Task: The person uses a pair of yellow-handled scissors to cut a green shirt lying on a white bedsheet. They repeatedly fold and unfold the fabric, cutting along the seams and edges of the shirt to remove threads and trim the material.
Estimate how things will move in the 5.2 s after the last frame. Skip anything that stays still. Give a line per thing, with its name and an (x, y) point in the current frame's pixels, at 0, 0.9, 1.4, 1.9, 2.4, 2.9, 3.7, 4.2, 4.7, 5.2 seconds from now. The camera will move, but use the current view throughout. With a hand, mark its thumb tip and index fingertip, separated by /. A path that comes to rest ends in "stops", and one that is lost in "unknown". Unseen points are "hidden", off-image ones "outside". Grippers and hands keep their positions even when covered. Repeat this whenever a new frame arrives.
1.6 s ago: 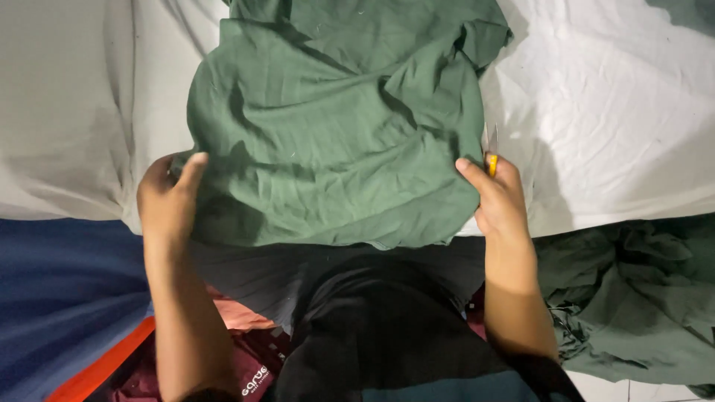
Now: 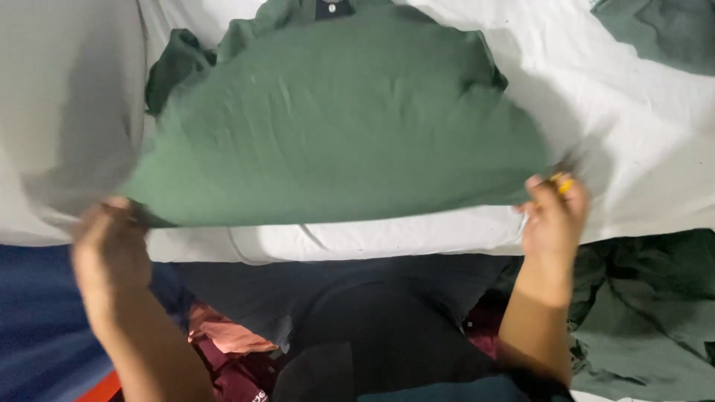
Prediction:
green polo shirt with black tag: (335, 123) (338, 135) (336, 143) (335, 131) (329, 126) (330, 121) (324, 113) (327, 123) (324, 123) (324, 129)
yellow-handled scissors: (565, 181) (506, 203) (485, 205) (481, 198) (400, 96) (348, 77) (394, 111) (395, 63) (419, 136) (428, 123)
left hand: (122, 210)/(124, 215) (177, 207)/(171, 200) (275, 121)/(268, 125) (305, 218)/(299, 226) (285, 122)/(279, 113) (285, 81)/(282, 86) (329, 144)/(309, 153) (339, 236)/(332, 219) (304, 177)/(296, 167) (246, 160)/(242, 158)
right hand: (539, 179)/(554, 181) (490, 189)/(497, 192) (461, 194)/(462, 188) (463, 180)/(463, 185) (391, 97)/(398, 99) (335, 82)/(343, 78) (371, 110)/(375, 118) (380, 61)/(383, 62) (396, 136)/(398, 138) (411, 117)/(416, 120)

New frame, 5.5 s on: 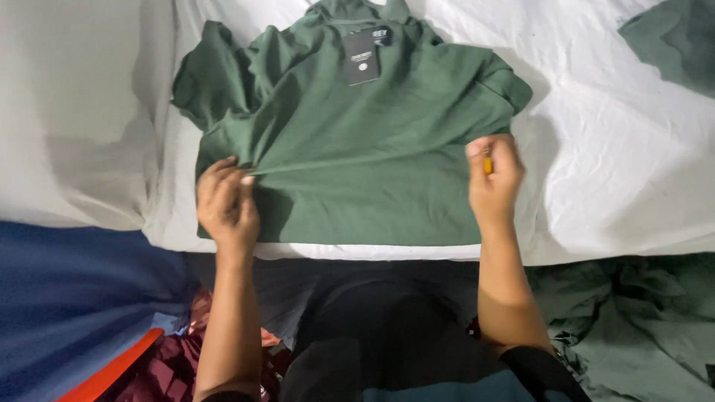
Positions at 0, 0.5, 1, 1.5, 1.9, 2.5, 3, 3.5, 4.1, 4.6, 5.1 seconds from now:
green polo shirt with black tag: (352, 128) (357, 124) (347, 122) (314, 120) (314, 125) (331, 144) (311, 144) (306, 144) (303, 149) stops
yellow-handled scissors: (488, 162) (474, 175) (517, 177) (458, 164) (441, 173) (560, 162) (369, 218) (403, 205) (392, 207) (393, 190) (384, 194)
left hand: (248, 173)/(251, 172) (222, 164)/(220, 158) (325, 195)/(337, 192) (253, 198)/(253, 179) (302, 192)/(311, 177) (224, 215)/(239, 203) (272, 186)/(262, 177) (292, 194)/(289, 172) (324, 188)/(318, 185) (331, 188)/(330, 186) (332, 192)/(329, 191)
right hand: (473, 144)/(475, 147) (461, 166)/(460, 165) (509, 168)/(502, 164) (415, 177)/(444, 135) (410, 178)/(418, 169) (525, 151)/(525, 139) (348, 209)/(354, 192) (380, 195)/(376, 192) (365, 192)/(362, 182) (371, 178)/(370, 191) (354, 184)/(354, 188)

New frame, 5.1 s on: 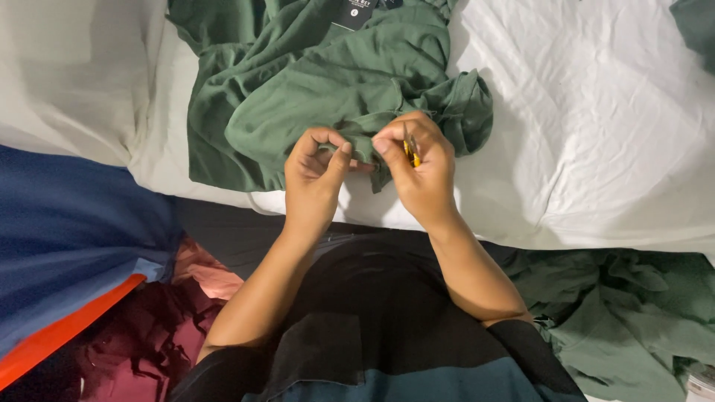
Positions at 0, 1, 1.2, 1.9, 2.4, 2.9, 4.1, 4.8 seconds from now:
yellow-handled scissors: (411, 151) (403, 170) (427, 156) (385, 201) (385, 199) (439, 186) (397, 193) (391, 127)
left hand: (350, 145)/(347, 143) (374, 160)/(374, 151) (359, 154)/(363, 152) (360, 158)/(365, 161) (360, 159)/(365, 163) (351, 180)/(353, 186) unknown
right hand: (379, 137)/(378, 141) (368, 157)/(371, 158) (408, 163)/(396, 150) (393, 192)/(366, 200) (391, 194)/(367, 200) (439, 180)/(420, 171) (358, 196)/(368, 174) (357, 128)/(358, 117)

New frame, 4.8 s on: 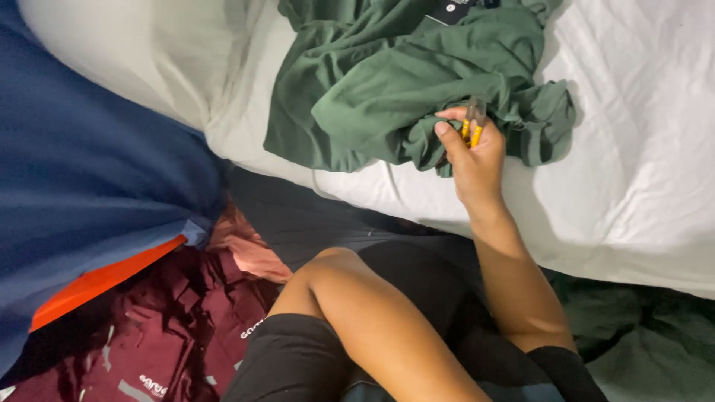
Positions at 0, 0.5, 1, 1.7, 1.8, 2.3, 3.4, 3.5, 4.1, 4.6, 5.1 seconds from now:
green polo shirt with black tag: (411, 78) (413, 83) (416, 82) (423, 77) (421, 78) (439, 78) (434, 74) (435, 75) (444, 78) (449, 60) (441, 47)
yellow-handled scissors: (473, 126) (480, 129) (477, 131) (527, 127) (525, 130) (499, 176) (526, 163) (525, 163) (534, 161) (531, 109) (564, 61)
right hand: (437, 122)/(440, 111) (447, 131)/(450, 127) (447, 127)/(444, 134) (510, 117)/(489, 121) (507, 119)/(489, 122) (460, 156)/(475, 138) (507, 148)/(512, 141) (509, 151)/(511, 144) (523, 148)/(519, 141) (498, 109)/(521, 87) (542, 58)/(536, 59)

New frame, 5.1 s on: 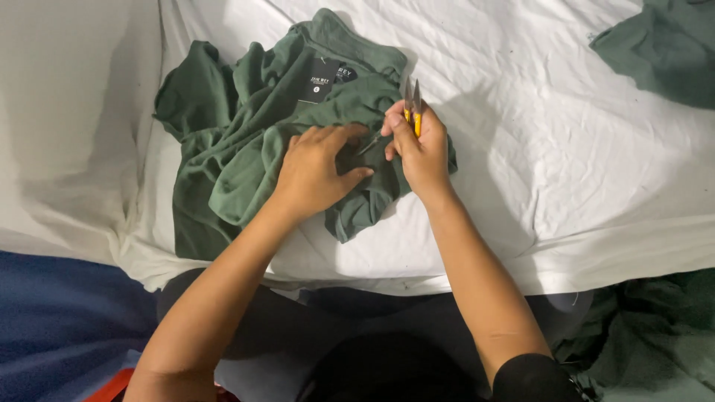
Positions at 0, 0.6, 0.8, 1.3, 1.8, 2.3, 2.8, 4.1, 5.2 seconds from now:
green polo shirt with black tag: (299, 128) (293, 120) (293, 116) (274, 119) (275, 125) (279, 121) (281, 111) (286, 110) (293, 112)
yellow-handled scissors: (412, 109) (406, 134) (457, 122) (386, 104) (417, 74) (416, 95) (424, 99) (391, 144) (423, 81)
left hand: (366, 172)/(363, 132) (355, 140)/(358, 135) (350, 136)/(351, 134) (319, 103)/(321, 89) (335, 94)/(338, 93) (340, 117)/(347, 94) (315, 99)/(306, 65) (282, 97)/(276, 47) (374, 165)/(403, 121)
right hand: (394, 112)/(391, 113) (382, 126)/(383, 133) (435, 110)/(426, 129) (363, 101)/(366, 97) (396, 69)/(394, 68) (393, 89)/(390, 90) (404, 89)/(398, 94) (377, 168)/(372, 149) (415, 70)/(407, 66)

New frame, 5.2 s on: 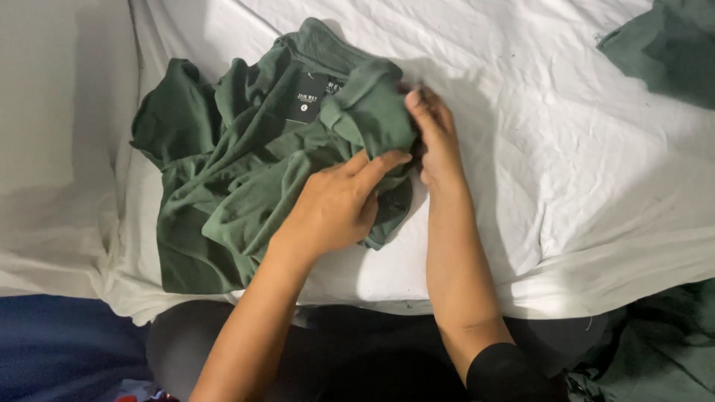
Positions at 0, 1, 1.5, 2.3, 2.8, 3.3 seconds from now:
green polo shirt with black tag: (279, 151) (287, 157) (283, 161) (336, 64) (319, 128) (313, 133)
yellow-handled scissors: (422, 98) (431, 212) (440, 144) (573, 98) (472, 89) (410, 99)
left hand: (372, 194)/(402, 149) (323, 108)/(294, 38) (388, 228)/(397, 211) (272, 45)/(275, 2) outside unknown
right hand: (413, 88)/(404, 82) (405, 232)/(401, 233) (413, 147)/(423, 124) (550, 95)/(542, 105) (448, 89)/(446, 93) (402, 109)/(407, 104)

